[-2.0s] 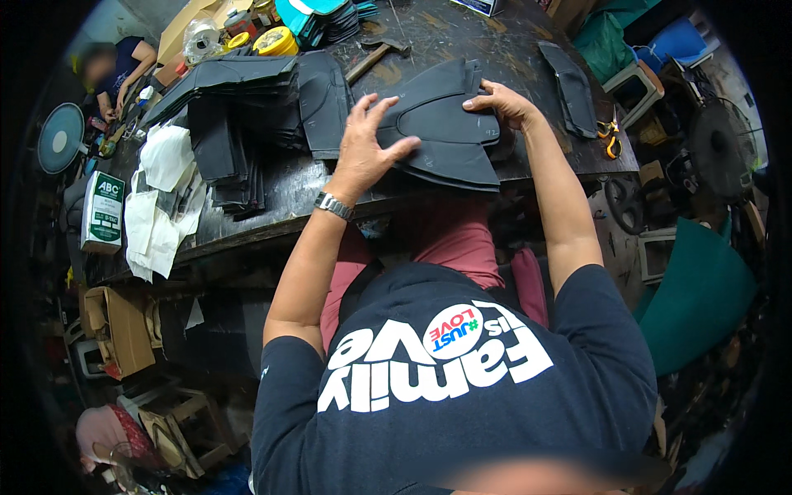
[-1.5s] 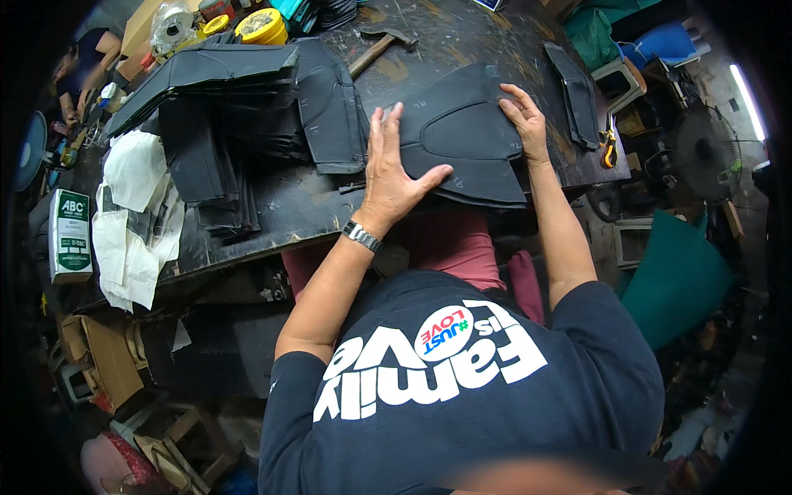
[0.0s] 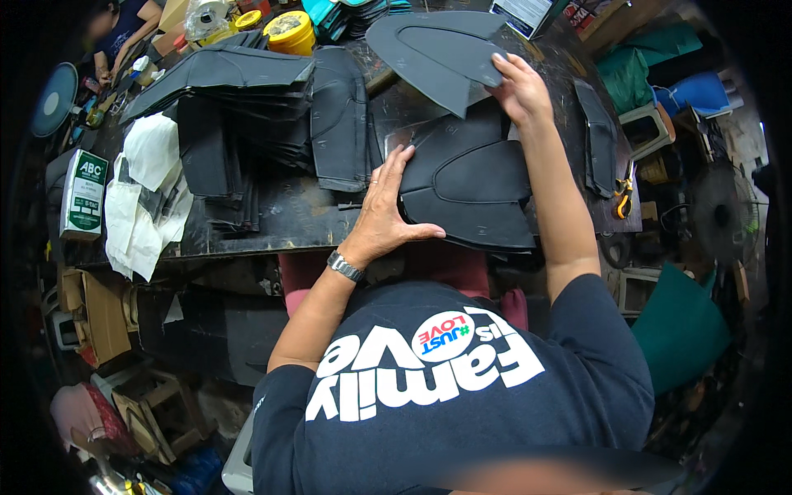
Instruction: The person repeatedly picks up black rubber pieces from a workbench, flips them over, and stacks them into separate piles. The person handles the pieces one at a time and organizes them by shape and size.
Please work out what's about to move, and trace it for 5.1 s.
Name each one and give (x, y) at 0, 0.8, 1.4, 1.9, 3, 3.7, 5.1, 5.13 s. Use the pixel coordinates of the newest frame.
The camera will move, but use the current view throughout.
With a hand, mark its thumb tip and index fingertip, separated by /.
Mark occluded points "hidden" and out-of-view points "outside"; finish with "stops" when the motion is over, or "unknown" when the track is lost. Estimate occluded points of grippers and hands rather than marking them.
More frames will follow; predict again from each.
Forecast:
black stitched shoe upper: (436, 52) (409, 84) (409, 84) (409, 84) (409, 84) (409, 84) (415, 78) (415, 77)
wooden-handled hammer: (381, 82) (398, 49) (511, 38) (625, 176) hidden hidden hidden hidden
black stitched shoe upper: (470, 179) (470, 179) (470, 179) (470, 179) (483, 138) (399, 211) (227, 339) (227, 339)
left hand: (442, 238)/(409, 148) (442, 242)/(411, 154) (434, 236)/(405, 151) (434, 231)/(398, 146) (431, 225)/(408, 162) (354, 225)/(346, 184) (239, 304)/(220, 294) (242, 296)/(228, 284)
right hand: (492, 55)/(492, 52) (408, 55)/(409, 54) (525, 41)/(537, 22) (635, 200)/(644, 199) (550, 134)/(556, 118) (452, 171)/(439, 146) (440, 93)/(450, 57) (440, 96)/(451, 58)

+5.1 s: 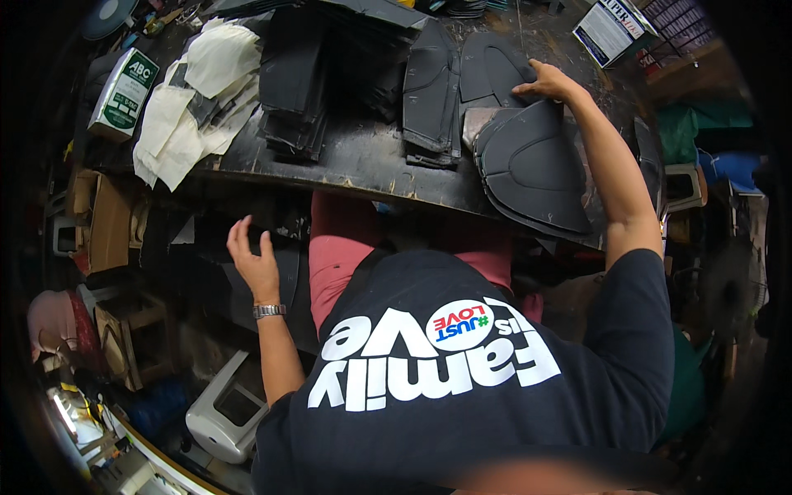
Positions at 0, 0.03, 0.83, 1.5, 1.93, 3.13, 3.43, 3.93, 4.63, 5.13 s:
black stitched shoe upper: (495, 69) (495, 69) (529, 41) (492, 67) stops
black stitched shoe upper: (532, 163) (532, 163) (532, 163) (545, 157) (545, 157) (576, 89) (576, 89) hidden hidden hidden
black stitched shoe upper: hidden hidden hidden hidden hidden (536, 174) (541, 176) (588, 83) (565, 88) (565, 88)
black stitched shoe upper: hidden hidden hidden hidden hidden hidden hidden (534, 160) (533, 163) (541, 179)
left hand: (263, 237)/(246, 221) (270, 229)/(259, 213) (385, 209)/(392, 197) (491, 186)/(491, 140) (487, 178)/(474, 125) (491, 196)/(488, 136) (495, 180)/(486, 165) (484, 201)/(494, 186) (486, 200)/(495, 187) (488, 201)/(484, 135)
right hand: (516, 90)/(531, 61) (514, 93)/(531, 62) outside (562, 161)/(584, 148) (582, 165)/(590, 144) (592, 118)/(617, 110) (581, 170)/(578, 147) (612, 65)/(610, 53) (565, 159)/(577, 136) (584, 194)/(588, 184)

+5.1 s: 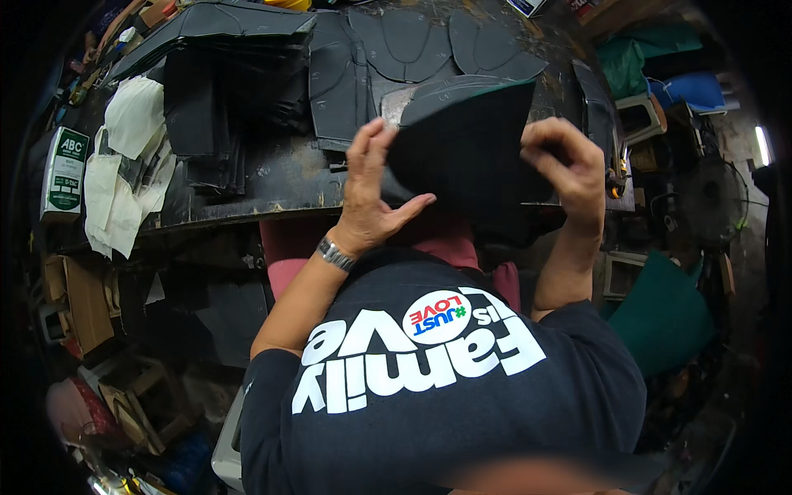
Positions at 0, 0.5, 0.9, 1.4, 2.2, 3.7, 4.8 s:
black stitched shoe upper: (470, 155) (202, 284) (239, 319) hidden hidden hidden hidden
black stitched shoe upper: hidden (464, 143) (472, 133) (439, 162) (229, 315) (212, 301) (212, 301)
black stitched shoe upper: hidden hidden hidden hidden (464, 135) (554, 144) (578, 147)
left hand: (424, 188)/(398, 123) (188, 312)/(182, 304) (229, 338)/(223, 342) (268, 276)/(231, 235) (235, 344)/(222, 355) (288, 149)/(290, 140) (299, 151)/(302, 140)
right hand: (526, 157)/(528, 145) (499, 138)/(517, 107) (505, 142)/(527, 115) (510, 168)/(516, 154) (495, 153)/(521, 129) (545, 101)/(552, 96) (490, 149)/(511, 105)

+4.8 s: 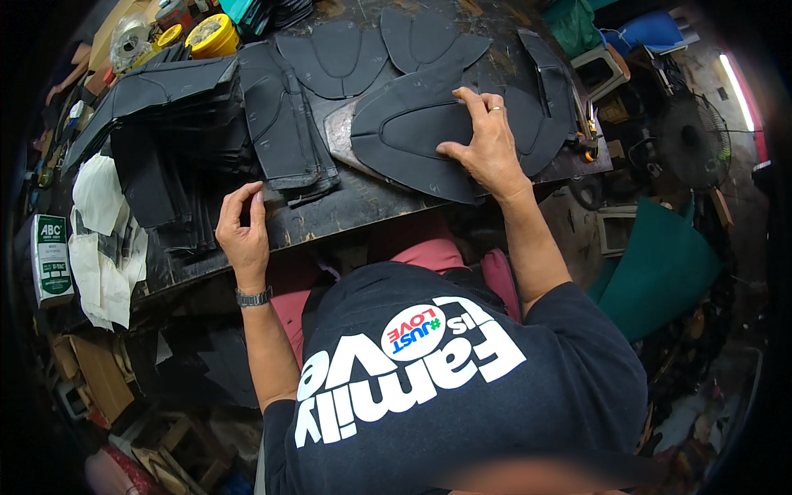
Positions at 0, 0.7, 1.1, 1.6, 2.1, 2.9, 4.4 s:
black stitched shoe upper: (421, 134) (543, 49) (531, 61) (538, 61) stops
black stitched shoe upper: hidden (417, 127) (417, 127) (414, 127) (417, 126) (375, 180) (312, 212)
left hand: (257, 194)/(257, 182) (256, 195)/(255, 185) (257, 196)/(256, 186) (258, 194)/(257, 184) (260, 192)/(261, 182) (295, 221)/(283, 189) (274, 212)/(274, 205)
right hand: (446, 145)/(458, 95) (566, 24)/(562, 9) (553, 50)/(558, 36) (439, 132)/(463, 99) (445, 132)/(469, 109) (412, 162)/(403, 129) (347, 211)/(335, 194)

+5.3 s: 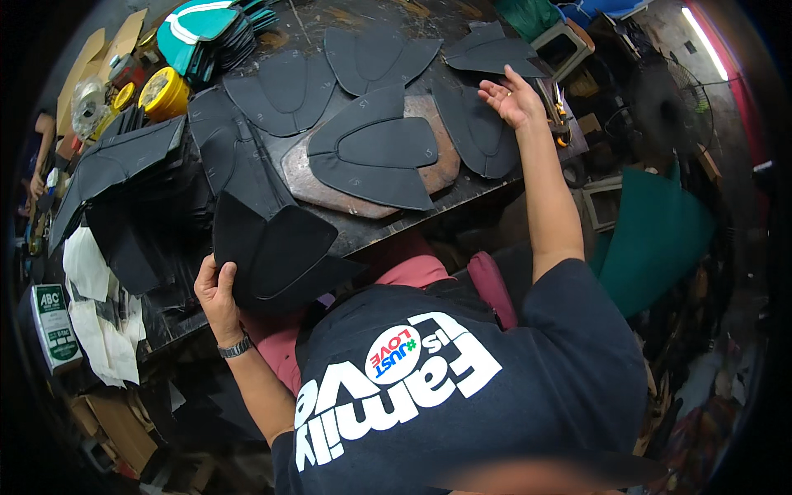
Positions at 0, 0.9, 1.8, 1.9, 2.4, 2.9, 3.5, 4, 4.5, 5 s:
black stitched shoe upper: (493, 52) (565, 69) (507, 53) (492, 47) (476, 51) stops
black stitched shoe upper: (275, 254) (458, 140) (486, 127) stops
black stitched shoe upper: (374, 148) (374, 148) (374, 148) (374, 148) (374, 148) (375, 145) (573, 93) (549, 103) stops
left hand: (231, 263)/(229, 254) (415, 140)/(415, 129) (280, 226)/(288, 209) (230, 241)/(234, 227) (220, 250)/(217, 239) (216, 249)/(215, 238) (218, 251)/(217, 241) (221, 250)/(220, 239) (232, 247)/(230, 237) (249, 246)/(242, 237)
right hand: (505, 69)/(497, 76) (585, 115)/(565, 132) (532, 74)/(531, 89) (517, 59)/(519, 71) (477, 87)/(499, 61) (409, 147)/(411, 100) (595, 119)/(607, 111) (561, 133)/(568, 127) (388, 157)/(381, 137) (219, 100)/(214, 78)

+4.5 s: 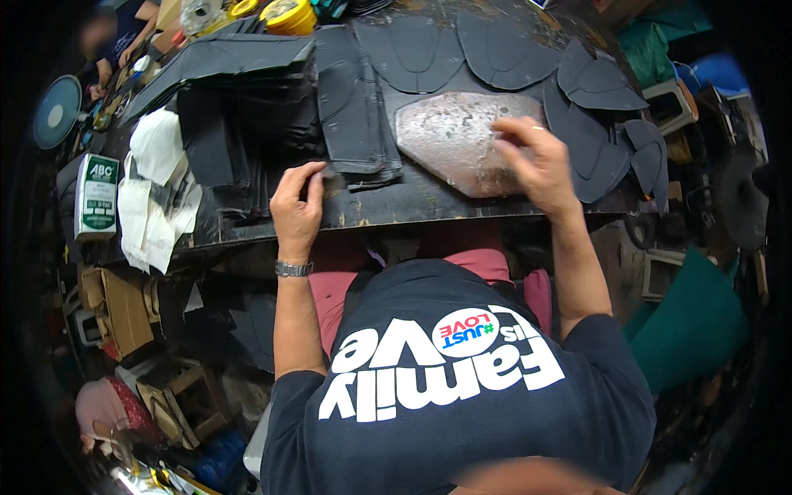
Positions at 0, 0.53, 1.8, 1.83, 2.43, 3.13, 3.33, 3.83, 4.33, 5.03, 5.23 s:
stack of teal and black shoe uppers: (346, 7) (346, 7) (346, 7) (346, 7) (346, 7) outside outside outside (460, 182) (446, 185) (439, 189)
left hand: (318, 174)/(320, 165) (336, 179)/(332, 169) (315, 176)/(314, 168) (315, 176)/(314, 168) (324, 178)/(322, 170) (317, 182)/(316, 174) (315, 181)/(315, 173) (311, 175)/(310, 167) (386, 214)/(368, 140) (422, 241)/(413, 199) (417, 229)/(414, 196)
right hand: (499, 145)/(498, 125) (350, 36)/(349, 16) (400, 85)/(409, 53) (400, 82)/(409, 53) (366, 9)/outside outside outside outside (533, 177)/(505, 168) (470, 147)/(458, 89) (452, 146)/(440, 100)

